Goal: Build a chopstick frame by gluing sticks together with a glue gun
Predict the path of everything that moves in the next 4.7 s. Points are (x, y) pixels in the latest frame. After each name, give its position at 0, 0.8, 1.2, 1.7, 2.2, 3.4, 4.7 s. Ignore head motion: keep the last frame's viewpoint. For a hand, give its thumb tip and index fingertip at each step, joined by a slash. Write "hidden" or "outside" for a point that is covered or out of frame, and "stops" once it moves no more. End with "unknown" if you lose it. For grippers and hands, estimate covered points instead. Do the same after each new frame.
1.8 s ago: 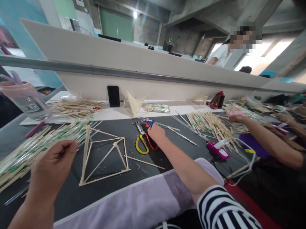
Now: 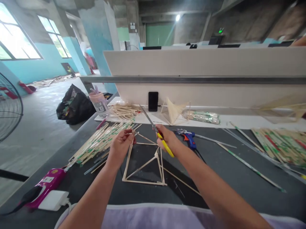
red and yellow scissors: (159, 134) (153, 139) (161, 131) (172, 126) (248, 157) (186, 142) (189, 132)
glued chopstick frame: (144, 160) (147, 166) (149, 168) (159, 172) (157, 164) (171, 199) (168, 188)
left hand: (136, 134)/(134, 132) (136, 136)/(134, 133) (138, 135)/(137, 132) (150, 128)/(151, 127) (157, 126)/(157, 124) (169, 151)/(168, 154) (161, 139)/(161, 136)
right hand: (159, 140)/(154, 128) (159, 145)/(151, 135) (167, 138)/(159, 126) (174, 132)/(168, 119) (280, 181)/(218, 150) (197, 144)/(186, 135) (197, 139)/(187, 129)

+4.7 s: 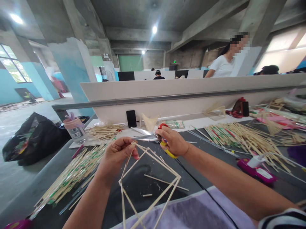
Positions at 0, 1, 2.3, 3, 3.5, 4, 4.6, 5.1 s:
red and yellow scissors: (158, 139) (155, 144) (152, 144) (153, 145) (161, 149) (159, 164) (155, 160) (161, 155)
glued chopstick frame: (147, 186) (150, 188) (150, 186) (152, 187) (144, 187) (138, 168) (130, 167) (131, 165)
short chopstick offcut: (147, 195) (147, 195) (147, 195) (147, 195) (147, 195) (147, 195) (147, 195) (146, 210)
left hand: (134, 146)/(135, 144) (138, 150)/(137, 149) (139, 149)/(138, 147) (142, 151)/(141, 151) (133, 145)/(133, 143) (129, 139)/(127, 138) (120, 139)/(119, 138) (122, 139)/(121, 139)
right hand: (163, 142)/(155, 136) (160, 148)/(152, 142) (159, 148)/(152, 142) (158, 147)/(151, 141) (161, 150)/(157, 145) (161, 159)/(158, 154) (157, 160)/(155, 156) (147, 208)/(143, 198)

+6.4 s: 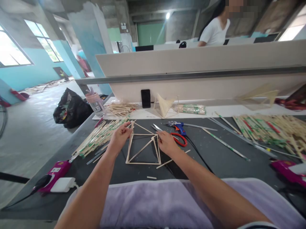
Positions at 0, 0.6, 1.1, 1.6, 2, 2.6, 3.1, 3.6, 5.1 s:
single wooden chopstick: (172, 160) (172, 160) (172, 160) (172, 160) (172, 160) (172, 160) (172, 160) (172, 160) (177, 155)
left hand: (134, 128)/(131, 123) (136, 131)/(134, 122) (133, 156)/(134, 154) (135, 158)/(132, 160) (132, 148)/(130, 150) (135, 123)/(134, 121) (136, 123)/(134, 119) (132, 136)/(133, 132) (133, 157)/(128, 161)
right hand: (160, 139)/(156, 133) (160, 140)/(156, 135) (163, 141)/(160, 136) (162, 142)/(159, 139) (171, 130)/(167, 129) (165, 139)/(160, 136) (165, 139)/(160, 136) (166, 138)/(162, 137) (179, 159)/(178, 160)

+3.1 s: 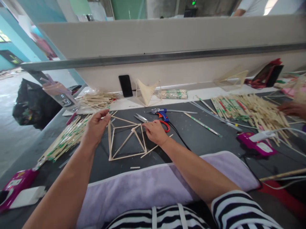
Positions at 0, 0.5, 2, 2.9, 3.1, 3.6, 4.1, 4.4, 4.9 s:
single wooden chopstick: (156, 146) (156, 146) (157, 143) (155, 142) (151, 147) (150, 149) (145, 152) (143, 153) (130, 162)
left hand: (110, 116)/(109, 111) (105, 131)/(106, 127) (110, 154)/(107, 158) (149, 164)/(148, 166) (145, 165)/(147, 166) (144, 166)/(145, 169) (137, 171)/(137, 172) (134, 172)/(135, 175) (106, 154)/(112, 150)
right hand: (146, 129)/(141, 126) (148, 127)/(144, 126) (160, 147)/(158, 148) (158, 136)/(157, 136) (159, 127)/(157, 127) (159, 127)/(158, 125) (157, 134)/(156, 131) (160, 132)/(157, 132) (153, 162)/(152, 166)

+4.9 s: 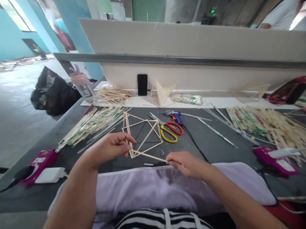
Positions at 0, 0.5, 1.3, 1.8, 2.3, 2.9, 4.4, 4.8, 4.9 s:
single wooden chopstick: (150, 156) (173, 127) (165, 125) (162, 122) (162, 121) (159, 122) (175, 111) (110, 131) (108, 126)
left hand: (131, 144)/(134, 142) (135, 148)/(135, 144) (134, 141)/(129, 145) (129, 113)/(128, 113) (129, 110)/(128, 113) (141, 121)/(137, 122) (131, 120)/(134, 116) (142, 147)/(148, 148) (139, 145)/(144, 146)
right hand: (172, 160)/(169, 164) (163, 139)/(165, 136) (158, 135)/(158, 132) (158, 136)/(157, 133) (160, 136)/(157, 134) (160, 137)/(155, 136) (165, 131)/(164, 125) (161, 148)/(156, 147) (172, 128)/(171, 130)

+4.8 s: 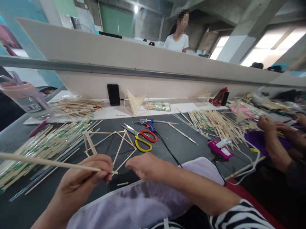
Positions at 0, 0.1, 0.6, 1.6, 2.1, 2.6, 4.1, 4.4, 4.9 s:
blue glue gun: (149, 124) (149, 124) (151, 124) (154, 136) (152, 138) (152, 137) (149, 141) (135, 156) (132, 160)
single wooden chopstick: (57, 163) (55, 157) (99, 160) (118, 164) (118, 165) (119, 164) (66, 149) (55, 144) (52, 144)
left hand: (108, 171)/(113, 172) (103, 171)/(108, 170) (108, 178)/(114, 174) (118, 175)/(125, 167) (119, 174)/(126, 167) (119, 175)/(127, 167) (79, 159)/(83, 155) (74, 154)/(78, 153) (73, 153)/(77, 152)
right hand: (134, 163)/(129, 163) (145, 138)/(145, 141) (149, 125)/(151, 126) (147, 145)/(148, 144) (146, 147)/(149, 150) (146, 145)/(151, 151) (144, 151)/(143, 150) (132, 168)/(129, 162) (130, 172)/(125, 172)

